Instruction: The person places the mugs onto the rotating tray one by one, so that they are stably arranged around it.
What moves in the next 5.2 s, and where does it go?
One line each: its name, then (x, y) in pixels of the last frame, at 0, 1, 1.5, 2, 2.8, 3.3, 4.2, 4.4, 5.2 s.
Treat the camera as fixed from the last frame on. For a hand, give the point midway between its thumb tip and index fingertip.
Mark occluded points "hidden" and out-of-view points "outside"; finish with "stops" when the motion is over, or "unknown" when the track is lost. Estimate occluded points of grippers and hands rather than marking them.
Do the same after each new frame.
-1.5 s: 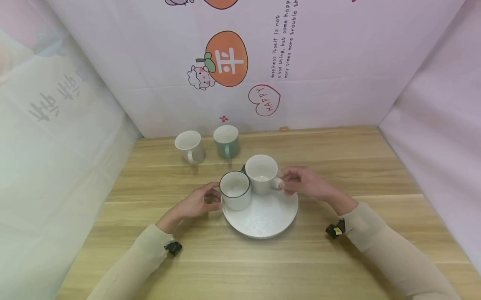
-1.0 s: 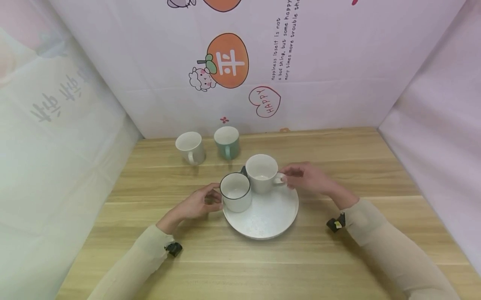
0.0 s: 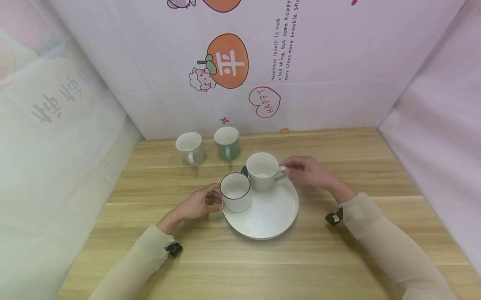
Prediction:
wide white mug: (262, 172) (263, 170) (263, 170) (263, 170) (264, 171) (266, 172) (269, 173) stops
left hand: (228, 197) (228, 197) (226, 196) (220, 190) (198, 170) (194, 167) (194, 165) (194, 164) (193, 160)
right hand: (287, 170) (290, 168) (295, 170) (297, 177) (295, 184) (297, 187) stops

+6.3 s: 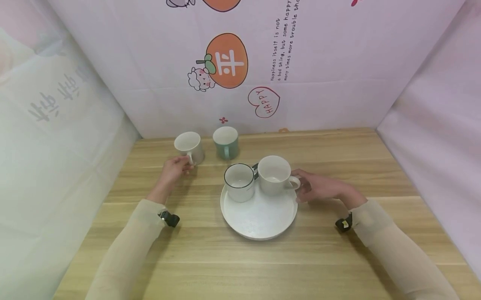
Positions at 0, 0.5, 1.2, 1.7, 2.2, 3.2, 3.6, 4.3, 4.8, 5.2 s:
tall off-white mug: (189, 148) (189, 148) (189, 148) (188, 148) (185, 148) (189, 150) (193, 149) (209, 149) (223, 154) (235, 162)
left hand: (194, 157) (195, 157) (195, 157) (192, 157) (190, 157) (189, 162) (192, 162) (204, 166) (217, 174) (227, 182)

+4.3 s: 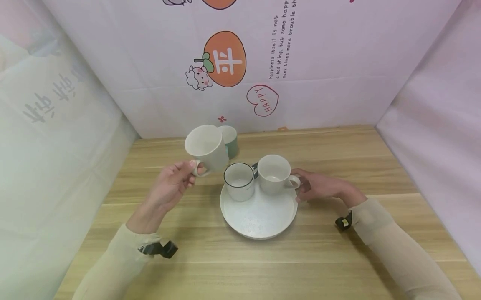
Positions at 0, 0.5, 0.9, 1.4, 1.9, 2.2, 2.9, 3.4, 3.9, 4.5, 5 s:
tall off-white mug: (207, 148) (222, 154) (234, 161) (250, 172) (262, 182) (267, 189) (276, 202) (278, 206) stops
left hand: (203, 165) (216, 173) (226, 181) (241, 192) (250, 202) (255, 209) (266, 221) (269, 224) stops

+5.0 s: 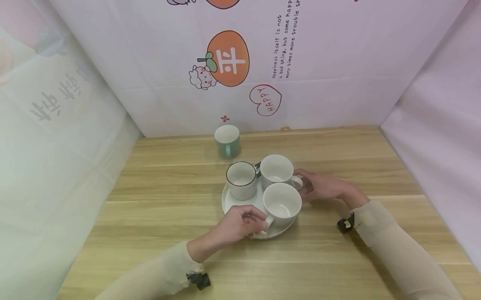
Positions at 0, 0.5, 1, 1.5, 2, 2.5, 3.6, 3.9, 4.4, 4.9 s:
left hand: (271, 224) (278, 227) (277, 228) (265, 219) (252, 211) (243, 203) (223, 177) (221, 171) (222, 165) (225, 160)

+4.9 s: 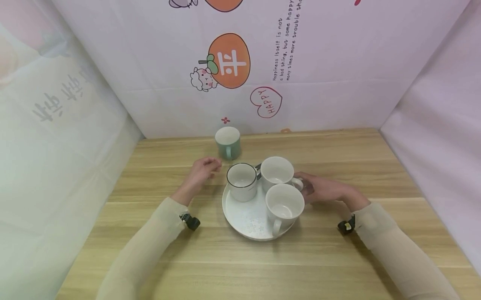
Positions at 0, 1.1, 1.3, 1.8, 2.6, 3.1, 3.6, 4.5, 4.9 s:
green mug with white interior: (228, 143) (228, 143) (228, 143) (227, 144) (227, 145) (227, 144) (227, 144) (222, 146) (219, 146)
left hand: (225, 162) (232, 154) (232, 154) (225, 155) (227, 154) (229, 154) (229, 153) (223, 154) (219, 154)

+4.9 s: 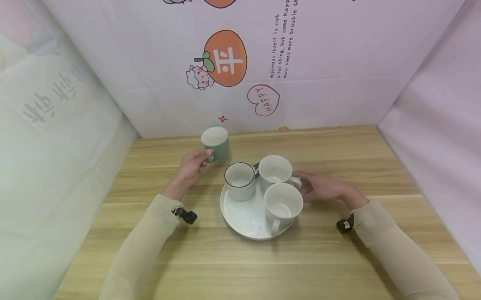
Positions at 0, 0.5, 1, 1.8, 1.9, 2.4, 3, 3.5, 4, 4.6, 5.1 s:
green mug with white interior: (216, 145) (215, 144) (214, 144) (215, 146) (215, 147) (218, 154) (229, 168) (236, 180) (241, 191) (245, 202) (246, 206)
left hand: (216, 153) (215, 154) (212, 155) (209, 161) (209, 163) (210, 171) (217, 187) (222, 202) (225, 212) (230, 222) (231, 223)

